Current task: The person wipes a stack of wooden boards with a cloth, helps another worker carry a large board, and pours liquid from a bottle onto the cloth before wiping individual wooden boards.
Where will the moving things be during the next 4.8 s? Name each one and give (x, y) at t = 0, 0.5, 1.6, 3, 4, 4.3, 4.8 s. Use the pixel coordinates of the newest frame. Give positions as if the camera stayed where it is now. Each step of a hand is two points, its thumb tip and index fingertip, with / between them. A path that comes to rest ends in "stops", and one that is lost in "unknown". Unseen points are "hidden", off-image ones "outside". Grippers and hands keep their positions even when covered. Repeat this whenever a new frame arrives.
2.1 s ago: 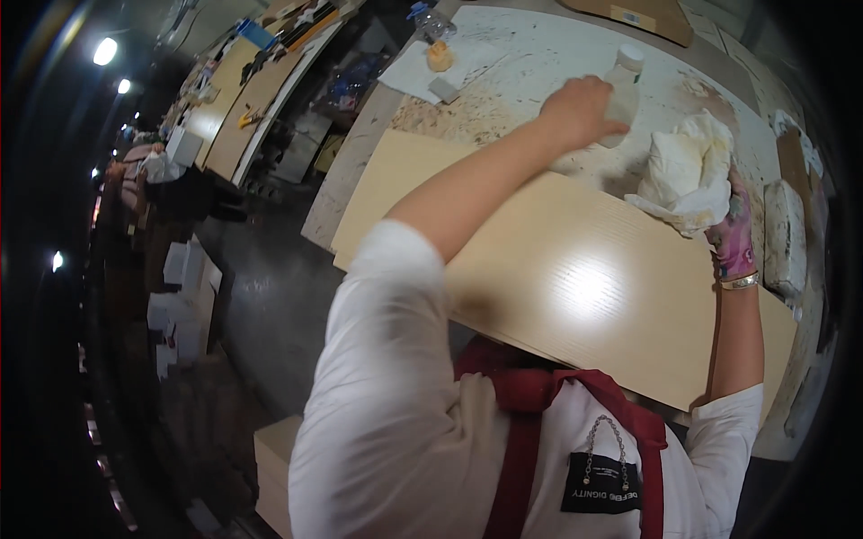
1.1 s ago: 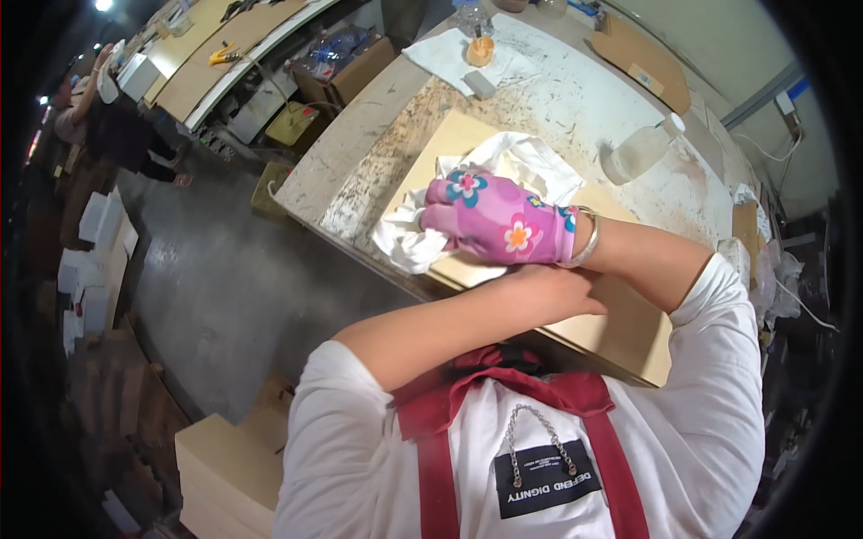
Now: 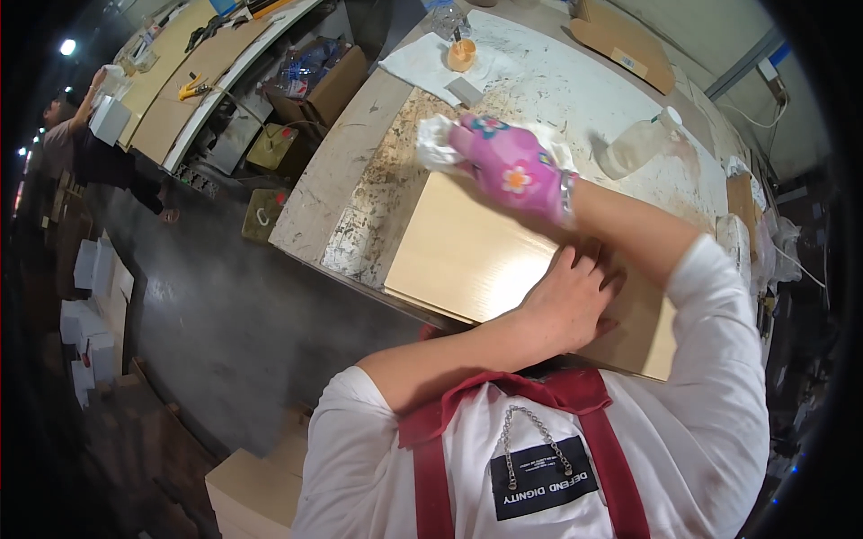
white cloth: (472, 143) (480, 122) (478, 103) (463, 127) (526, 226) (518, 232) (547, 252)
long light wooden board: (546, 269) (546, 269) (546, 269) (546, 269) (554, 257) (562, 257) (568, 253)
left hand: (613, 322)/(619, 271) (614, 319)/(617, 271) (612, 319)/(620, 270) (611, 323)/(619, 275) (466, 154)/(460, 125) (473, 156)/(475, 126) (472, 151)/(478, 126)
right hand: (461, 155)/(468, 142) (459, 151)/(460, 132) (474, 123)/(483, 120) (472, 146)/(474, 136) (544, 244)/(534, 225) (473, 285)/(459, 260) (489, 283)/(490, 265)

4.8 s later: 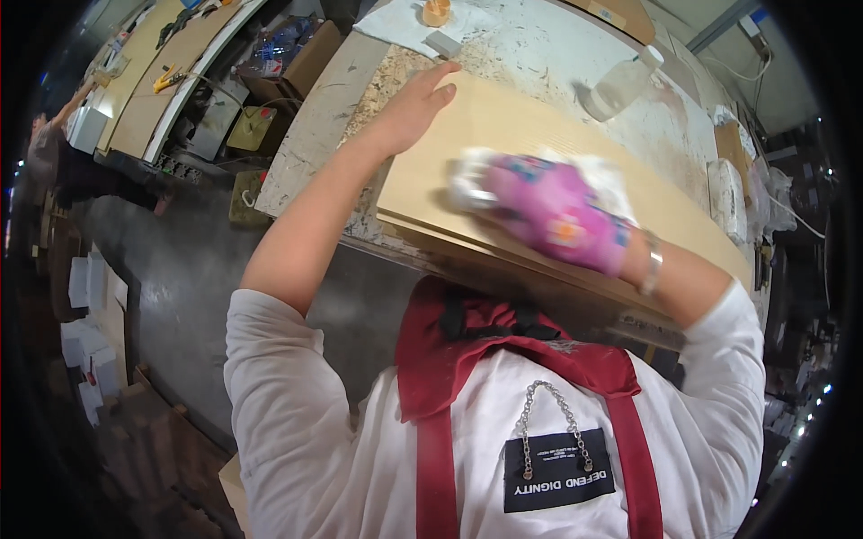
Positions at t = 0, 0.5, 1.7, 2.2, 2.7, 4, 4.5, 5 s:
white cloth: (539, 178) (596, 206) (655, 285) (643, 254) (709, 281) (746, 305) (757, 343) (748, 368)
long light wooden board: (560, 195) (575, 205) (567, 232) (567, 232) (567, 232) (576, 238) (610, 210) (592, 254)
left hand: (452, 92)/(455, 71) (449, 89)/(455, 67) (631, 176)/(617, 144) (628, 160)/(616, 148) (618, 152)/(608, 148) (419, 57)/(417, 81) outside/(351, 25) (251, 71)/(314, 77)
right hand: (483, 215)/(482, 196) (538, 231)/(525, 208) (628, 305)/(628, 280) (601, 252)/(600, 239) (679, 248)/(686, 238) (748, 274)/(747, 273) (788, 316)/(786, 307) (787, 347)/(786, 335)

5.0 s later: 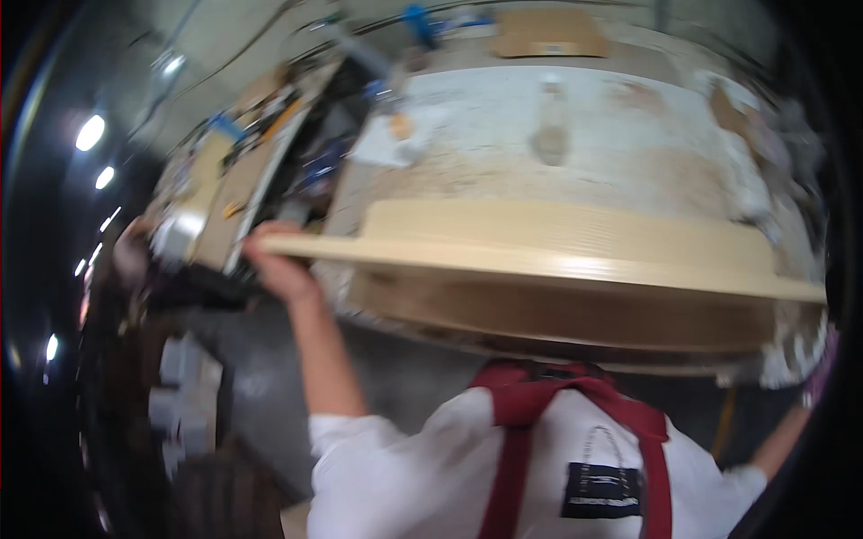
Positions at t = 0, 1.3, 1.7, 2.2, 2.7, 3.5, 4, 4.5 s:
white cloth: (796, 350) (696, 263) (680, 248) (787, 261) (638, 281) (556, 246) (342, 251) (330, 247)
long light wooden board: (560, 296) (564, 259) (601, 234) (574, 223) (548, 271) (558, 253) (560, 251) (566, 257)
left hand: (241, 244)/(274, 239) (241, 219)/(268, 205) (237, 213)/(250, 199) (231, 215)/(258, 200) (239, 230)/(276, 217) (288, 232)/(316, 218) (301, 225)/(318, 205) (304, 229)/(329, 210)

